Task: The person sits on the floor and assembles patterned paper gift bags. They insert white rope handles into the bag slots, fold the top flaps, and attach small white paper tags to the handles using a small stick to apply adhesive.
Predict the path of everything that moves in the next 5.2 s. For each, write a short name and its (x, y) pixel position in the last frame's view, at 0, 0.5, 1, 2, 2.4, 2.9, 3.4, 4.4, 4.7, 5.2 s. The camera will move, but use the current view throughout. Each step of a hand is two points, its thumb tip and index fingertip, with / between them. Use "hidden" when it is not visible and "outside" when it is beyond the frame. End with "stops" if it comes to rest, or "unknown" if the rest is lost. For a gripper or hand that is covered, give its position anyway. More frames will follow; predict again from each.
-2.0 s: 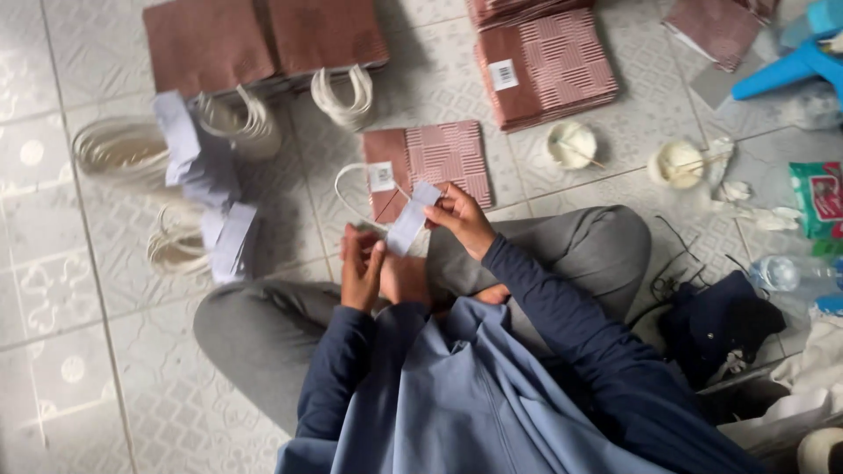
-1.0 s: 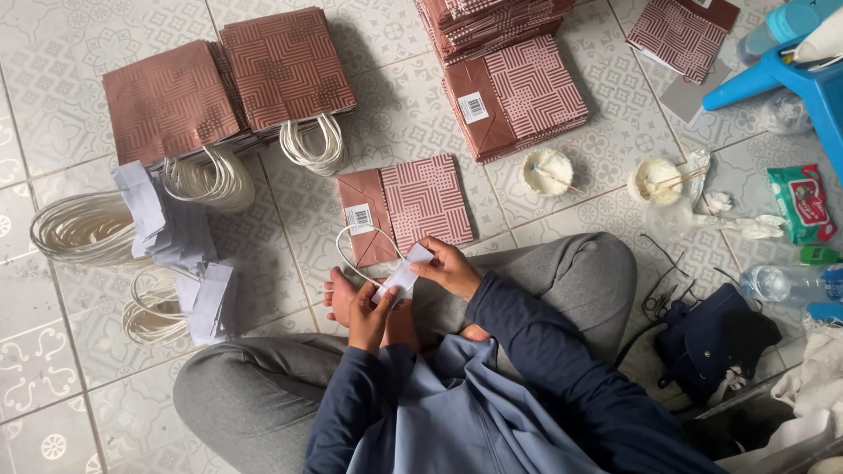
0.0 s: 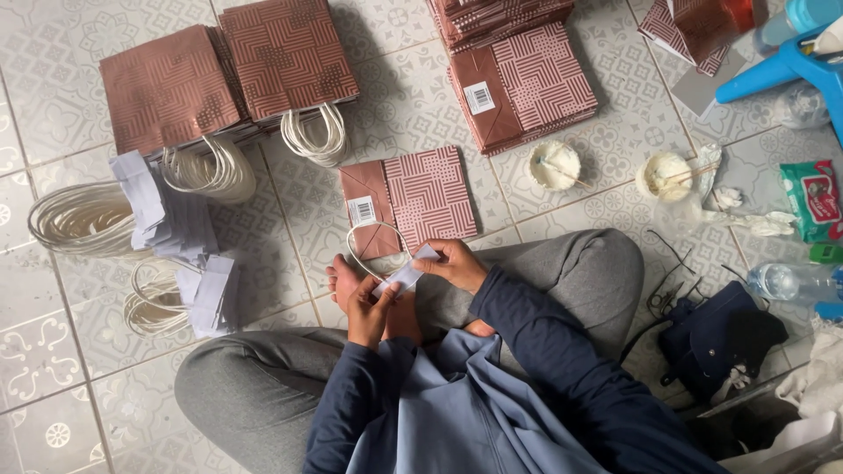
white rope handle with paper tab: (396, 266) (406, 248) (418, 266) (196, 304) (236, 292) (413, 275) (404, 273) (384, 268) (391, 263) (390, 258)
white rope handle with paper tab: hidden hidden hidden (174, 296) (217, 291) (402, 264) (384, 252) (372, 246) (380, 248) (380, 247)
left hand: (397, 284)/(391, 288) (399, 268)/(391, 268) (360, 266)/(355, 255) (186, 328)/(181, 329) (188, 317)/(208, 309) (401, 277)/(398, 288) (388, 275)/(382, 278) (351, 257)/(377, 275) (362, 260)/(386, 269) (381, 271)/(380, 263)
right hand: (411, 261)/(411, 256) (421, 254)/(423, 245) (434, 264)/(428, 243) (208, 283)/(200, 267) (248, 265)/(256, 255) (429, 249)/(431, 239) (423, 225)/(417, 202) (563, 174)/(565, 168) stops

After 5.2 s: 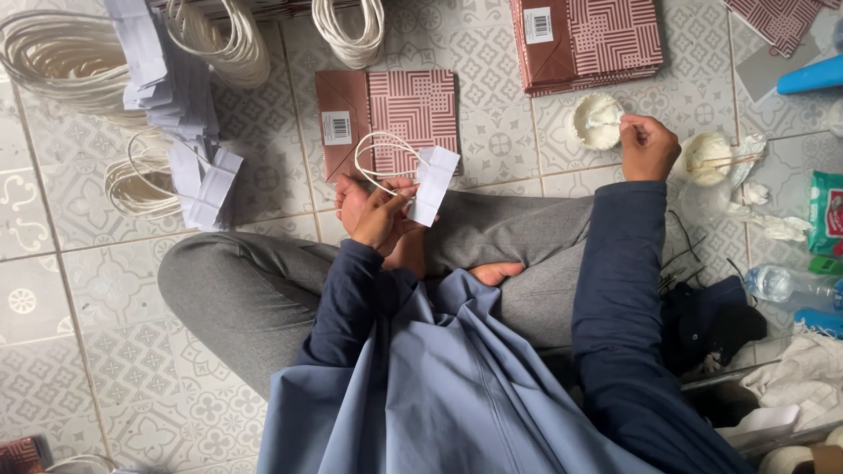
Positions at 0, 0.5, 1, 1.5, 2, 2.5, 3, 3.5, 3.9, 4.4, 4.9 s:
white rope handle with paper tab: (420, 182) (413, 167) (413, 166) (414, 166) (417, 166) (417, 167) (418, 166) (415, 164) (416, 166) (415, 162) (512, 121)
white rope handle with paper tab: (411, 167) (403, 174) (404, 174) (405, 173) (408, 173) (408, 173) (408, 172) (406, 172) (407, 173) (406, 184) (413, 172)
small glue stick: (614, 124) (627, 112) (458, 173) (448, 192) (466, 152) (468, 141) (475, 133) (441, 203) (475, 155) (602, 101) (615, 124)
left hand: (409, 193)/(407, 185) (394, 177)/(415, 170) (392, 173)/(408, 168) (394, 174)/(409, 168) (397, 175)/(413, 170) (398, 175)/(414, 170) (397, 176)/(413, 172) (392, 173)/(407, 168) (395, 176)/(410, 171) (405, 167)/(417, 164) (510, 146)/(477, 123)
right hand: (625, 125)/(622, 118) (647, 118)/(642, 108) (478, 172)/(479, 166) (455, 191)/(453, 190) (485, 156)/(483, 152) (491, 142)/(486, 140) (498, 139)/(495, 135) (451, 197)/(450, 198) (499, 155)/(497, 154) (628, 113)/(621, 103) (637, 123)/(629, 115)

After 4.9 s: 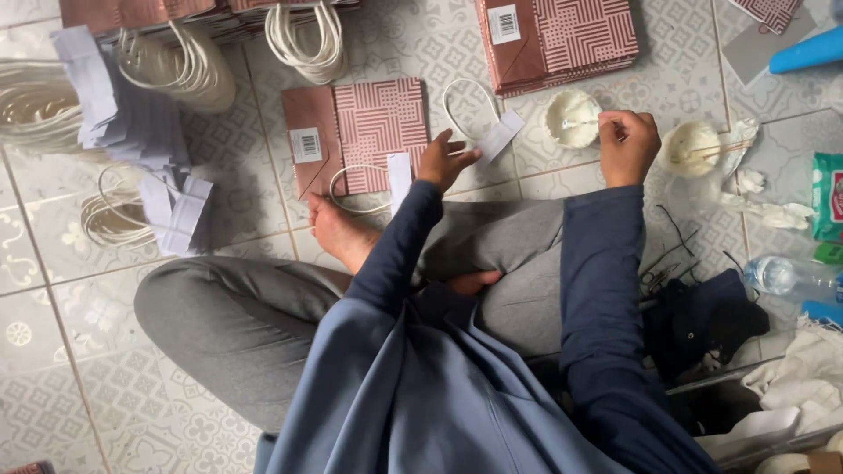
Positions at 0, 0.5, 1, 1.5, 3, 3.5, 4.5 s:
small glue stick: (589, 124) (597, 120) (539, 109) (407, 153) (411, 183) stops
left hand: (481, 153)/(450, 130) (365, 209)/(369, 195) (381, 206)/(385, 207) (372, 202)/(374, 207) (378, 198)/(381, 202) stops
right hand: (609, 122)/(601, 114) (623, 124)/(610, 113) (573, 113)/(574, 110) (416, 148)/(414, 144) (413, 175)/(409, 170) stops

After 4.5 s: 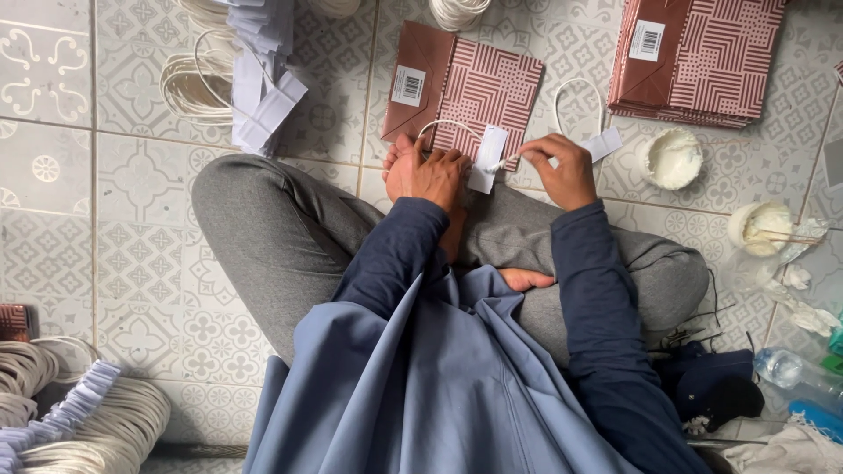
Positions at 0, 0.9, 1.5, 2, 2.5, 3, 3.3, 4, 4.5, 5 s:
white rope handle with paper tab: (476, 155) (476, 152) (473, 150) (477, 153) (498, 144) (568, 147) (604, 136) (574, 136) (576, 135) (588, 133)
small glue stick: (508, 159) (524, 139) (590, 137) (689, 176) (678, 183) stops
left hand: (455, 165)/(458, 167) (442, 154)/(443, 157) (452, 163)/(455, 163) (458, 167)/(461, 170) (482, 162)/(478, 158) (544, 174)/(544, 164) (558, 176)/(558, 160) (518, 144)/(522, 113) (518, 154)/(514, 107) (509, 135)/(516, 131)
right hand: (521, 150)/(519, 149) (538, 144)/(536, 136) (621, 150)/(615, 139) (712, 188)/(726, 181) (746, 173)/(756, 164) (577, 147)/(573, 140) (606, 143)/(609, 135) (589, 145)/(592, 138) (588, 146)/(592, 138) (592, 143)/(604, 128)

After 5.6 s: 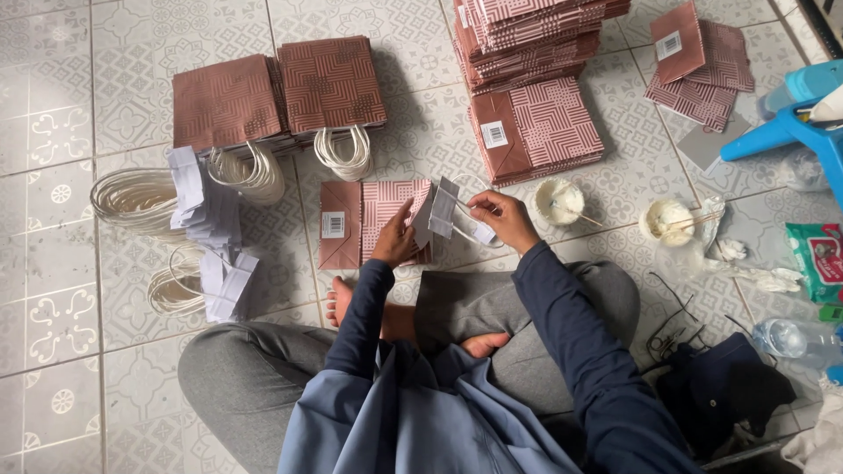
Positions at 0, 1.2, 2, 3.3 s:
white rope handle with paper tab: (452, 213) (439, 240) (433, 244) (434, 251)
left hand: (411, 229)/(415, 198) (392, 238)/(403, 212) (401, 247)/(405, 217) (419, 257)/(414, 232)
right hand: (468, 209)/(469, 202) (459, 225)/(453, 223) (446, 225)/(441, 223) (451, 230)/(439, 231)

